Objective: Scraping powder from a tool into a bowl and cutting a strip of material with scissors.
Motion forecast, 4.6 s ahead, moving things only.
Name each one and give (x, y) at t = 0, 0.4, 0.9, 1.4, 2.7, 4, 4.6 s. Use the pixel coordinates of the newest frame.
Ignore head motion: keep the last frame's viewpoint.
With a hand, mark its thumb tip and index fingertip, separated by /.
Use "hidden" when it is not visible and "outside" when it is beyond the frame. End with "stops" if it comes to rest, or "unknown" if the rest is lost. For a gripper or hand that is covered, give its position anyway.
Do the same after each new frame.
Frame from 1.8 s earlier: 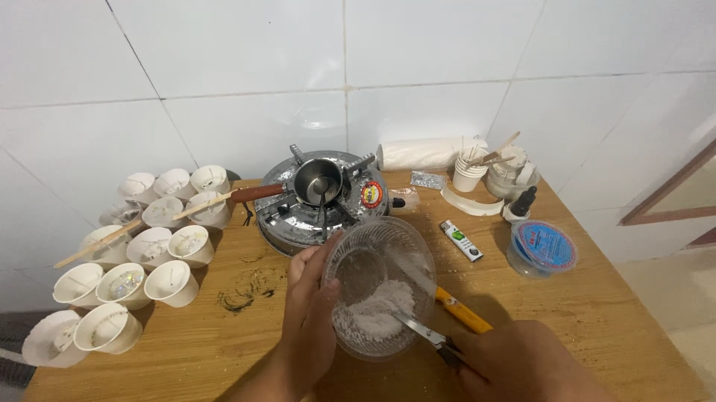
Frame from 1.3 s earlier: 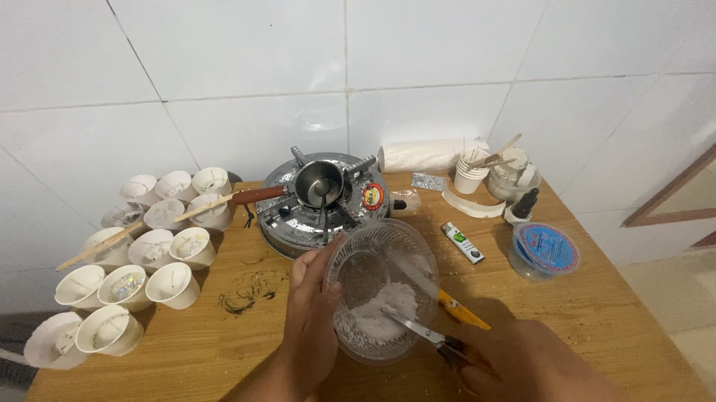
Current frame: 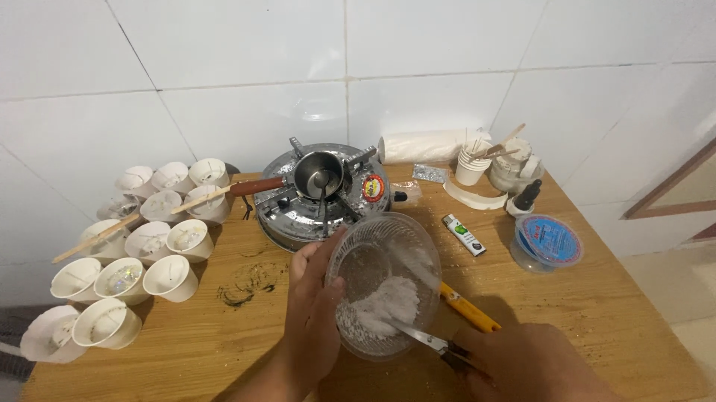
scissors with black and orange handles: (439, 345) (447, 352) (454, 336) (449, 326) (425, 349) (436, 324) (438, 328)
right hand: (459, 366)/(460, 349) (467, 380)/(470, 357) (476, 365)/(469, 341) (467, 349)/(457, 313) (450, 374)/(453, 355) (469, 355)/(447, 310) (468, 353)/(458, 324)

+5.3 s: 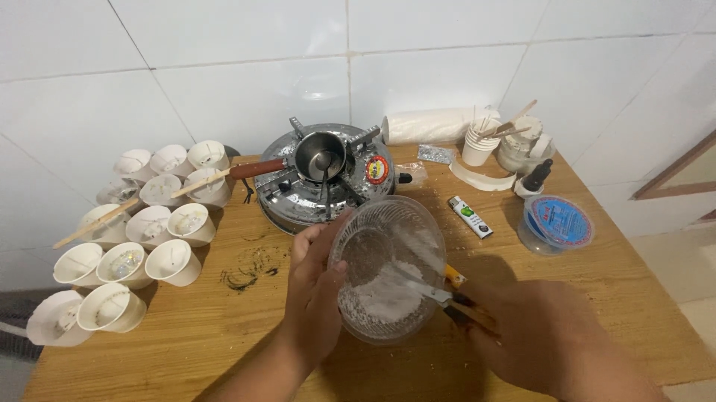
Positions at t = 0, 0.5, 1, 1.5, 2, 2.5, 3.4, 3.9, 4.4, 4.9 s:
scissors with black and orange handles: (442, 297) (436, 298) (437, 298) (438, 312) (442, 303) (448, 306) (445, 316) (443, 322) (449, 312) (452, 311)
right hand: (470, 326)/(464, 291) (469, 318)/(457, 289) (462, 317)/(457, 297) (475, 334)/(456, 312) (478, 325)/(471, 308) (479, 327)/(482, 314) (472, 337)/(461, 317) (479, 346)/(483, 337) (479, 334)/(466, 311) (482, 334)/(483, 317)

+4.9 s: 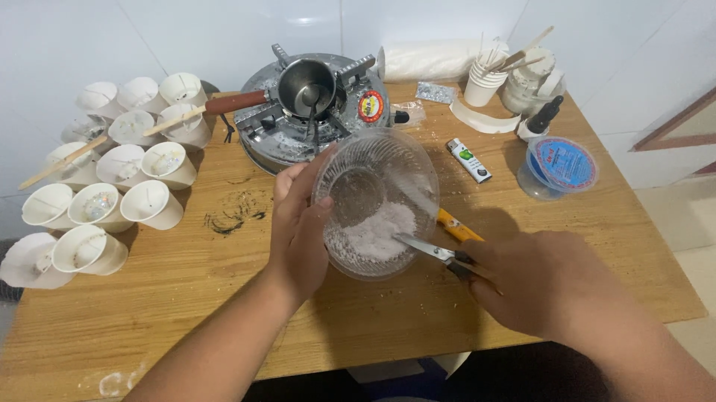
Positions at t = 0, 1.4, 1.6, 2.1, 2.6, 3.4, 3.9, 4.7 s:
clear plastic bowl with white powder: (376, 203) (377, 206) (376, 205) (375, 207) (389, 227) (383, 228) stops
scissors with black and orange handles: (445, 256) (449, 232) (440, 253) (434, 265) (473, 236) (486, 237) (492, 223) (480, 234)
left hand: (320, 198)/(331, 152) (320, 203)/(333, 152) (320, 199)/(332, 152) (323, 201)/(329, 152) (335, 195)/(361, 175) (321, 216)/(353, 194) stops
right hand: (474, 277)/(476, 262) (483, 256)/(491, 251) (470, 274)/(482, 272) (467, 284)/(482, 284) (510, 266)/(496, 229) (529, 262)/(508, 236) (531, 250)/(507, 217) (513, 262)/(498, 220)

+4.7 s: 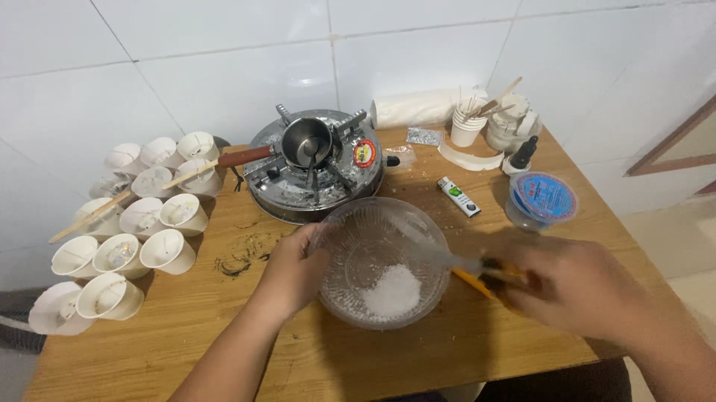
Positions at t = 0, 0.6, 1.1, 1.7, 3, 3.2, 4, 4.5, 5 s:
clear plastic bowl with white powder: (380, 262) (382, 260) (380, 260) (380, 263) (397, 285) stops
scissors with black and orange handles: (472, 266) (481, 239) (450, 219) hidden hidden hidden hidden hidden hidden
small metal pot with wooden handle: (307, 143) (307, 143) (307, 143) (307, 143) (307, 143) (307, 143) (307, 143) (307, 143) (365, 163)
round metal portable stove: (313, 166) (313, 166) (313, 166) (316, 165) (323, 169) (326, 170) (359, 183) (365, 189) (371, 187)
white and green lighter: (458, 197) (458, 197) (458, 197) hidden (448, 192) (440, 193) hidden hidden hidden
left hand: (322, 253)/(347, 235) (322, 228)/(329, 244) (254, 199)/(249, 198) (254, 191)/(243, 173) (262, 182)/(260, 178) (264, 184)/(264, 179) (297, 200)/(298, 194) (289, 196)/(280, 182) (315, 180)/(318, 179)
right hand: (506, 291)/(488, 251) (494, 266)/(480, 233) (466, 228)/(468, 219) (403, 206)/(396, 214) (443, 223)/(453, 211) (428, 203)/(439, 200) (436, 178)/(441, 165) (435, 175)/(431, 169) (407, 214)/(415, 180)

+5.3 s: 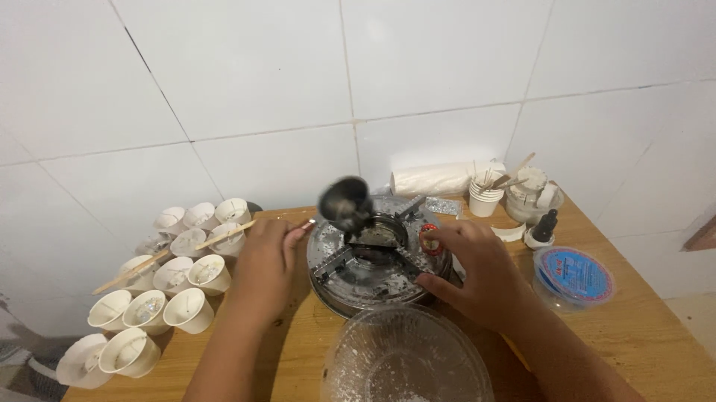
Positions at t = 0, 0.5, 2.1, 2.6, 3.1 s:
small metal pot with wooden handle: (346, 203) (288, 236) (286, 242) stops
left hand: (298, 230)/(298, 241) (266, 256)/(252, 270) (334, 263)/(332, 254) unknown
right hand: (417, 278)/(422, 242) (411, 279)/(423, 223) (414, 278)/(428, 254) (414, 274)/(428, 234) (418, 270)/(432, 243)

